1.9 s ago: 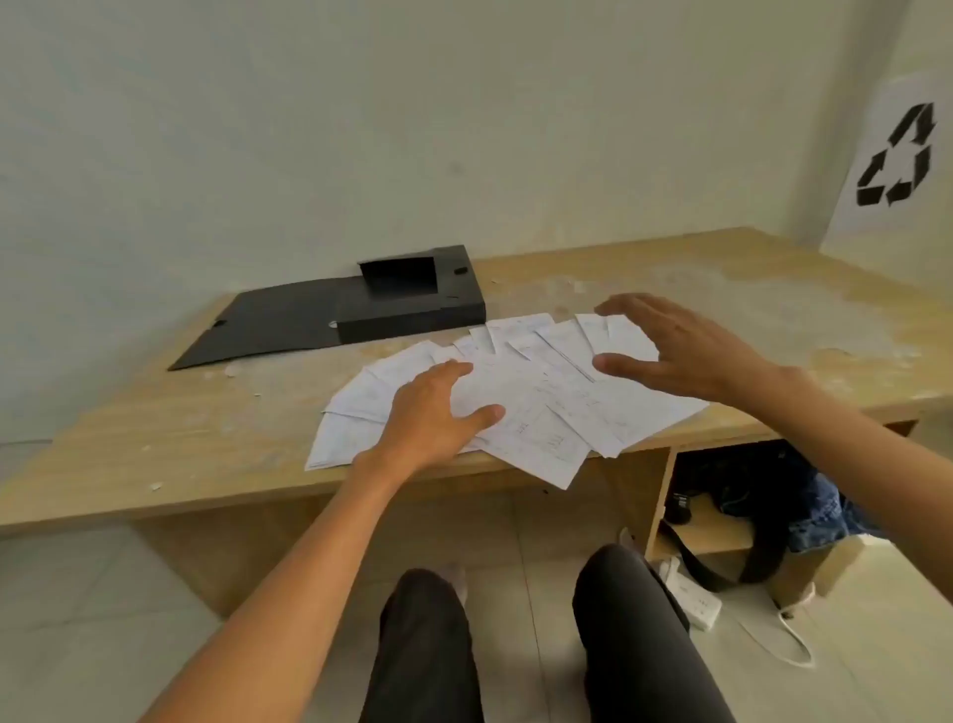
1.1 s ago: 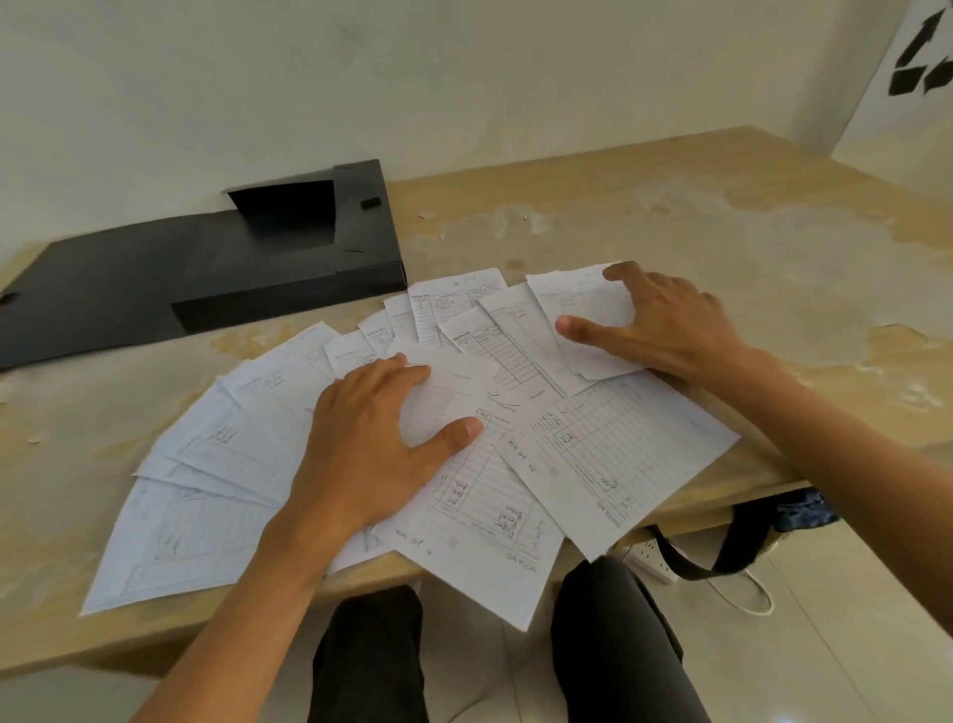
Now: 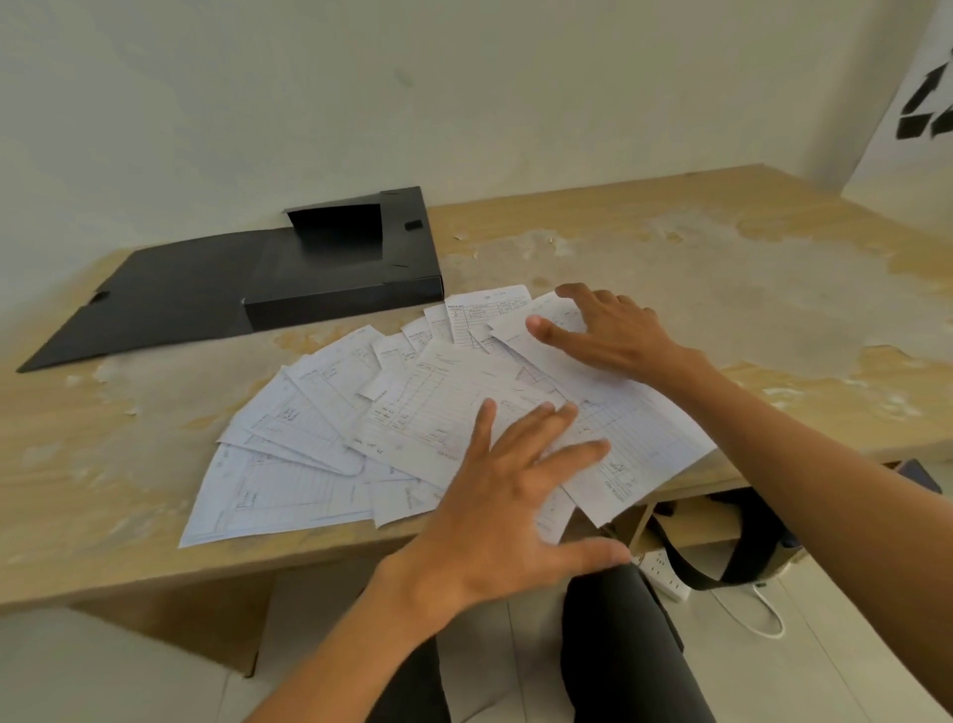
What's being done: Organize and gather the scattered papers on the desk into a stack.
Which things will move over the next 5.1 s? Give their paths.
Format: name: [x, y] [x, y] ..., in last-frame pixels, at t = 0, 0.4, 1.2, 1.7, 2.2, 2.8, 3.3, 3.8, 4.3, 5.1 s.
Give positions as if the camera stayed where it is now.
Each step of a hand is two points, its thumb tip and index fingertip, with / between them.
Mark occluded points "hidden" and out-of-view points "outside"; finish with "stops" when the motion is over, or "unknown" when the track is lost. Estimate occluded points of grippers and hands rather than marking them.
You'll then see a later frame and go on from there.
bunch of white paper receipts: [459, 413] [455, 415] [447, 409] [446, 413] [442, 409] [438, 411] [441, 409] [452, 404] [449, 408] [442, 418]
left hand: [628, 540]/[612, 428] [548, 499]/[548, 474] [448, 494]/[441, 486] [478, 511]/[458, 455] [458, 513]/[444, 438] [436, 464]/[410, 395] [441, 471]/[416, 408] [442, 469]/[423, 412] [441, 463]/[424, 414] [451, 482]/[422, 411]
right hand: [530, 322]/[560, 291] [548, 310]/[562, 298] [557, 317]/[567, 302] [556, 320]/[568, 302] [540, 344]/[564, 304] [513, 345]/[530, 301] [514, 350]/[543, 276] [534, 321]/[565, 299] [485, 333]/[524, 313] [477, 306]/[468, 298]

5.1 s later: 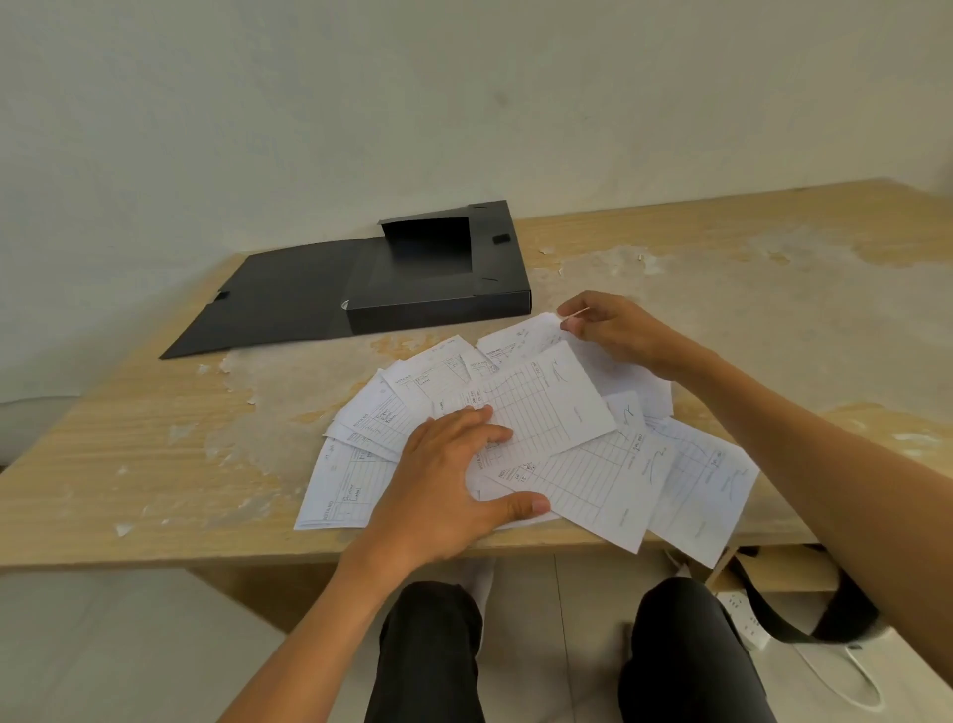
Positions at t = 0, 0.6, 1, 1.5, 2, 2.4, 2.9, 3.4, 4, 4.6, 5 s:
bunch of white paper receipts: [529, 432] [533, 433] [529, 430] [527, 428] [525, 431] [519, 429] [505, 433] [494, 427] [487, 434] stops
left hand: [545, 499]/[512, 425] [544, 496]/[508, 424] [527, 475]/[502, 419] [532, 483]/[501, 403] [530, 495]/[476, 407] [680, 597]/[676, 479] [651, 537]/[643, 536] [628, 513]/[616, 509] [532, 551]/[479, 469] [524, 520]/[506, 447] [524, 508]/[514, 456]
right hand: [567, 323]/[557, 314] [582, 333]/[588, 330] [590, 389]/[595, 367] [650, 344]/[657, 334] [561, 344]/[572, 332] [576, 335]/[577, 335] [591, 330]/[585, 344] [599, 334]/[586, 344] [540, 339]/[560, 322] [541, 368]/[553, 326] [533, 354]/[567, 325]

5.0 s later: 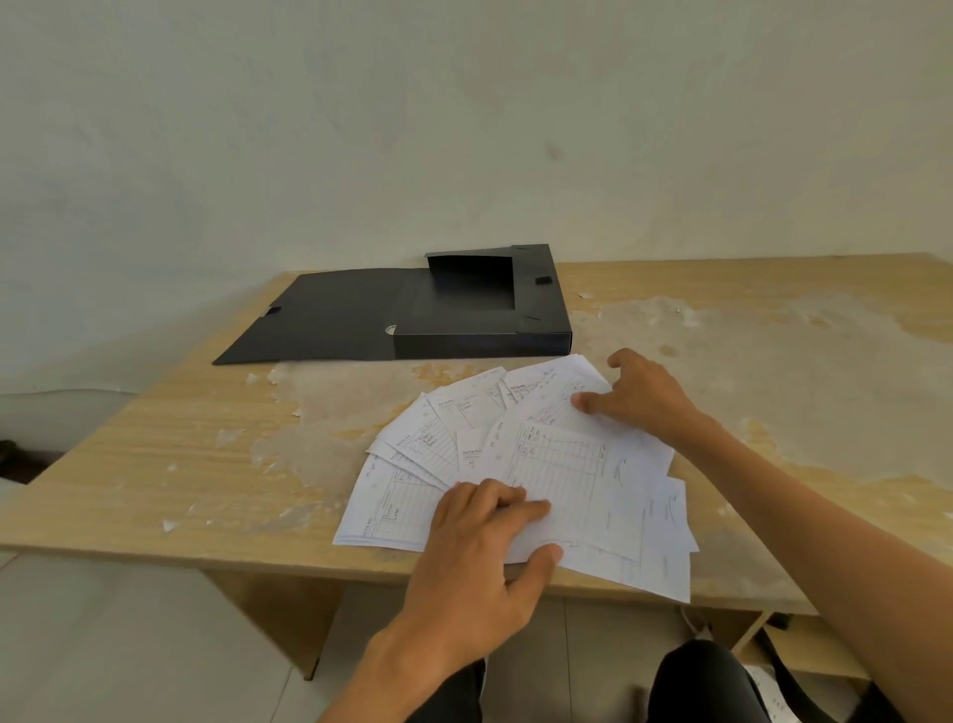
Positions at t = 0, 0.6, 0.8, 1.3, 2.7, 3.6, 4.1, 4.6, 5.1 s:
left hand: [565, 547]/[554, 494] [565, 548]/[553, 521] [566, 546]/[553, 520] [565, 547]/[547, 506] [572, 549]/[550, 467] [455, 526]/[331, 447] [477, 511]/[367, 404] [356, 434]/[341, 444] [395, 449]/[421, 419]
right hand: [572, 395]/[606, 369] [565, 406]/[591, 394] [555, 409]/[577, 388] [591, 366]/[602, 356] [577, 380]/[591, 387] [551, 424]/[567, 393] stops

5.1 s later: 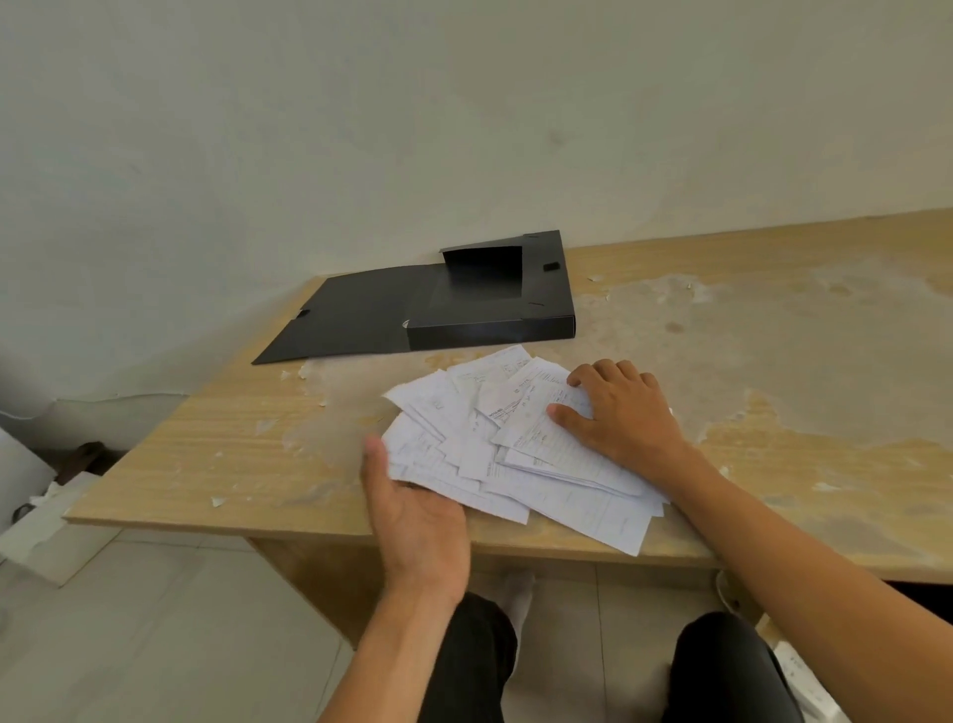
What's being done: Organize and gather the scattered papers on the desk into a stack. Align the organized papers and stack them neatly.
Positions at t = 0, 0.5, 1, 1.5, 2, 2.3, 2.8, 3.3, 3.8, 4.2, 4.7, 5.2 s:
bunch of white paper receipts: [521, 443] [543, 422] [554, 419] [552, 417] [549, 399] [551, 396] [551, 411] [548, 416] [549, 419] [550, 418] [551, 410] [556, 409]
left hand: [388, 426]/[419, 401] [517, 368]/[523, 353] [573, 393]/[552, 369] [549, 391]/[532, 366] [551, 393]/[521, 357] [549, 385]/[538, 354] [536, 377]/[529, 350] [432, 354]/[504, 348] [465, 389]/[508, 366] [467, 369]/[515, 354] [510, 423]/[524, 352] [512, 425]/[533, 364]
right hand: [552, 403]/[571, 380] [561, 388]/[577, 368] [566, 385]/[577, 365] [582, 365]/[597, 359] [560, 342]/[568, 328] [563, 346]/[567, 320] [568, 356]/[568, 351] [576, 367]/[577, 354] [578, 362]/[580, 349] [581, 364]/[582, 353] [584, 359]/[577, 363] [591, 357]/[589, 367]

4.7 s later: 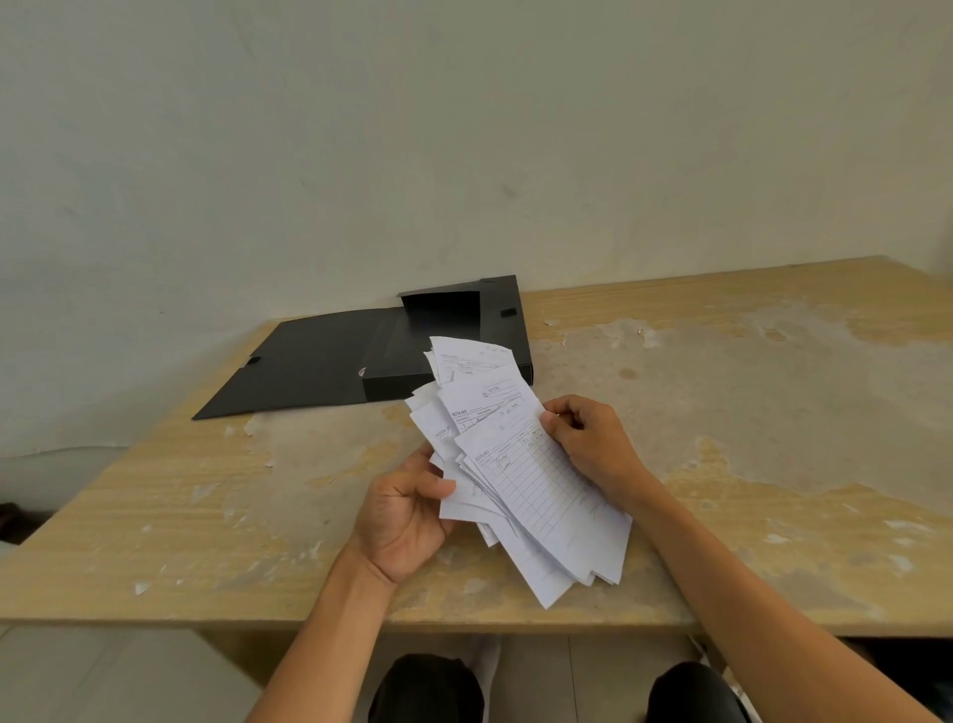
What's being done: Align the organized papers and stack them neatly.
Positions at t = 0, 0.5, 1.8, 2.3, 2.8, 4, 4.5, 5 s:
bunch of white paper receipts: [509, 468] [514, 466] [523, 477] [527, 466] [527, 458] [507, 421] [502, 432] [504, 446]
left hand: [467, 490]/[480, 410] [468, 493]/[490, 422] [481, 469]/[499, 448] [475, 478]/[489, 442] [493, 500]/[491, 439] [498, 431]/[487, 390] [482, 383]/[459, 350] [467, 373]/[471, 361]
right hand: [542, 411]/[535, 414] [549, 408]/[547, 420] [543, 429]/[556, 420] [568, 408]/[582, 428] [594, 396]/[597, 404] [528, 416]/[530, 371] [512, 432]/[524, 377] [509, 416]/[537, 335]

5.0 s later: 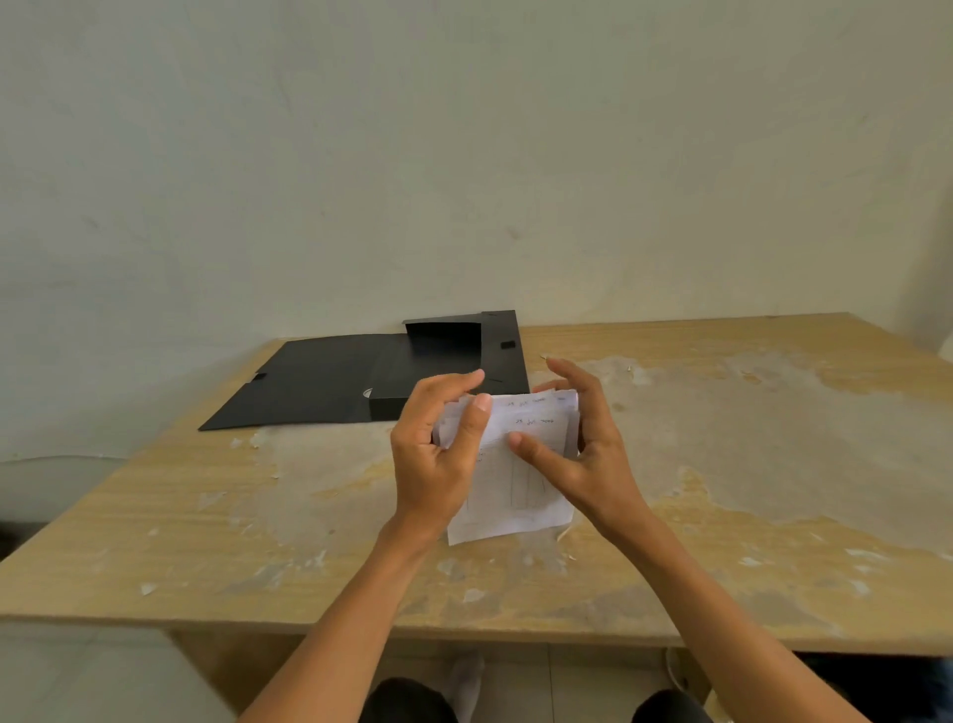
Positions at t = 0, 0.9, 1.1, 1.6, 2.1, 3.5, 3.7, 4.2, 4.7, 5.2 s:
bunch of white paper receipts: [509, 462] [507, 463] [503, 462] [506, 465] [506, 465] [483, 469] [487, 475] [485, 471] [487, 467] [469, 423]
left hand: [479, 395]/[482, 385] [449, 392]/[455, 409] [458, 396]/[466, 415] [488, 397]/[494, 387] [481, 396]/[439, 368] [465, 433]/[431, 389] [457, 434]/[459, 433] [461, 452]/[441, 443] [455, 463]/[439, 435] [463, 441]/[440, 414]
right hand: [516, 435]/[543, 364] [517, 425]/[559, 366] [504, 433]/[537, 377] [515, 414]/[512, 387] [522, 424]/[562, 365] [512, 436]/[529, 394] [512, 433]/[508, 418] [514, 450]/[516, 429] [516, 459]/[509, 438] [495, 438]/[495, 407]

